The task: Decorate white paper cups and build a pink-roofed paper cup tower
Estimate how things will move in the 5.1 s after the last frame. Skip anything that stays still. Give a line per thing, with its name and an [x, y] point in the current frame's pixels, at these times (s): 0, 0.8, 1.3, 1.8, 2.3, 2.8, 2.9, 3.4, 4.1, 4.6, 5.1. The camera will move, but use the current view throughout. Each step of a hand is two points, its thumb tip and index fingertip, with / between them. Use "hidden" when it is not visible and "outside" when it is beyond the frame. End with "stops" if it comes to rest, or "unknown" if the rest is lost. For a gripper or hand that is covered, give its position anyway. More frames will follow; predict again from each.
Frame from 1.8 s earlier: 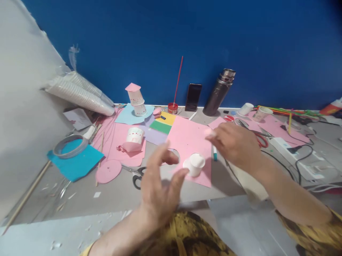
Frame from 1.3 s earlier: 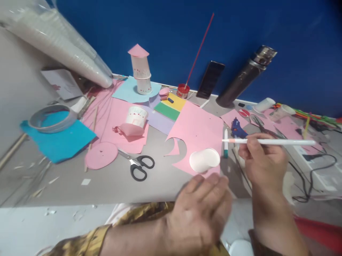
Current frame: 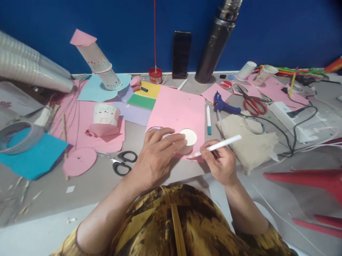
white marker with pink tip: [215, 147] [219, 142] [219, 140] [221, 134] [219, 134] [218, 128] [219, 127] [215, 125] [209, 120] [197, 117] [188, 122]
left hand: [171, 150]/[189, 143] [174, 150]/[190, 143] [175, 149]/[188, 144] [171, 148]/[187, 143] [169, 149]/[186, 142] [169, 148]/[186, 142] [169, 148]/[185, 141] [168, 148]/[187, 141] [172, 160]/[187, 144] [179, 167]/[190, 148] [176, 169]/[190, 147]
right hand: [201, 148]/[202, 153] [206, 143]/[207, 147] [207, 142]/[207, 146] [208, 136]/[209, 140] [206, 137]/[206, 140] [205, 131]/[205, 135] [205, 131]/[205, 134] [202, 129]/[202, 132] [198, 121]/[196, 123] [189, 119]/[191, 122] [181, 123]/[184, 128]

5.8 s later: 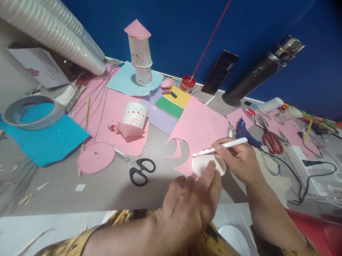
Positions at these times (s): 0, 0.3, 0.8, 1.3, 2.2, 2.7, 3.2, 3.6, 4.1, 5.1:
white marker with pink tip: [220, 147] [222, 147] [225, 146] [228, 147] [233, 154] [233, 154] [234, 154] [236, 155] [235, 155] [243, 157]
left hand: [198, 190]/[216, 174] [201, 187]/[216, 172] [201, 188]/[216, 173] [204, 187]/[218, 172] [206, 186]/[216, 173] [203, 182]/[217, 172] [204, 180]/[216, 173] [204, 181]/[217, 173] [206, 179]/[216, 173] [197, 177]/[210, 172]
right hand: [215, 146]/[213, 150] [217, 146]/[215, 149] [220, 144]/[218, 149] [223, 144]/[221, 149] [229, 149]/[225, 154] [228, 150]/[224, 154] [228, 150]/[225, 154] [231, 151]/[227, 155] [230, 152]/[226, 155] [236, 152]/[233, 154]

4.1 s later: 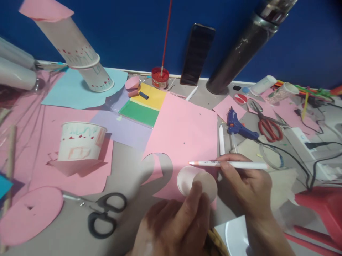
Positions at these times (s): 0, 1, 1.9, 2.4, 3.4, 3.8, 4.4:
white marker with pink tip: [228, 164] [238, 167] [247, 173] [242, 172] [246, 174] [252, 177] [253, 179]
left hand: [192, 213]/[205, 199] [182, 205]/[198, 196] [177, 207]/[195, 196] [180, 209]/[195, 213] [185, 204]/[200, 208] [187, 203]/[204, 204] [189, 201]/[202, 195]
right hand: [221, 161]/[217, 164] [229, 162]/[225, 166] [236, 168]/[231, 170] [235, 168]/[229, 171] [239, 169]/[233, 173] [245, 172]/[238, 177] [244, 173]/[239, 179]

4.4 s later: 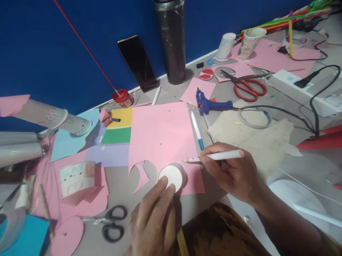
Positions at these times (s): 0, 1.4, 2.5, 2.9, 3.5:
white marker with pink tip: [213, 156] [216, 161] [242, 235] [197, 208] [149, 178]
short plain white paper cup: [172, 178] [172, 178] [168, 190] [170, 184] [170, 183]
left hand: [165, 196]/[172, 188] [166, 196]/[173, 188] [151, 208]/[170, 191] [187, 218]/[186, 186] [198, 215]/[188, 184]
right hand: [202, 154]/[202, 161] [206, 160]/[204, 168] [230, 227]/[227, 229] unknown

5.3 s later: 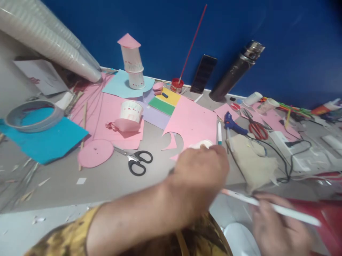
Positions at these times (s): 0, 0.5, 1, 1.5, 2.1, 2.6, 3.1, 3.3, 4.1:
white marker with pink tip: [269, 206] [223, 192] [214, 174] [216, 177] [218, 175] [221, 179] [223, 177] [233, 178] [230, 175]
short plain white paper cup: [202, 146] [202, 158] [202, 158] [204, 157] [204, 155] stops
left hand: [208, 168]/[211, 154] [205, 160]/[206, 156] [203, 160]/[205, 157] [196, 156]/[202, 154] [195, 155]/[204, 152] [194, 153]/[202, 152] [194, 150]/[202, 152] [198, 150]/[202, 152] [202, 149]/[203, 150]
right hand: [253, 202]/[248, 196] [216, 186]/[210, 185] [208, 171]/[203, 168] [208, 173]/[204, 172] [209, 172]/[206, 170] [214, 175]/[210, 174] [216, 173]/[212, 175] [227, 174]/[223, 175] [226, 171]/[221, 173]

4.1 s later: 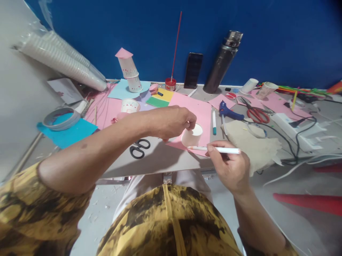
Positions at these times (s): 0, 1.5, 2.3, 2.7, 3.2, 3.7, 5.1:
white marker with pink tip: [215, 149] [243, 151] [244, 130] [223, 135] [222, 127] [216, 136] hidden
short plain white paper cup: [192, 136] [192, 138] [147, 131] [150, 115] [148, 111] stops
pink paper sheet with circular cutout: [197, 116] [197, 116] [197, 116] [197, 116] [197, 116] [189, 106] [202, 98]
left hand: [186, 128]/[191, 133] [190, 124]/[194, 129] [144, 134]/[143, 119] [150, 116]/[147, 103] [165, 145]/[164, 144] [169, 133]/[167, 138] [195, 108]/[174, 114]
right hand: [210, 146]/[208, 149] [239, 147]/[237, 152] [235, 139]/[235, 131] [217, 147]/[217, 135] [212, 143]/[216, 132] [212, 143]/[216, 132] [234, 123]/[230, 128]

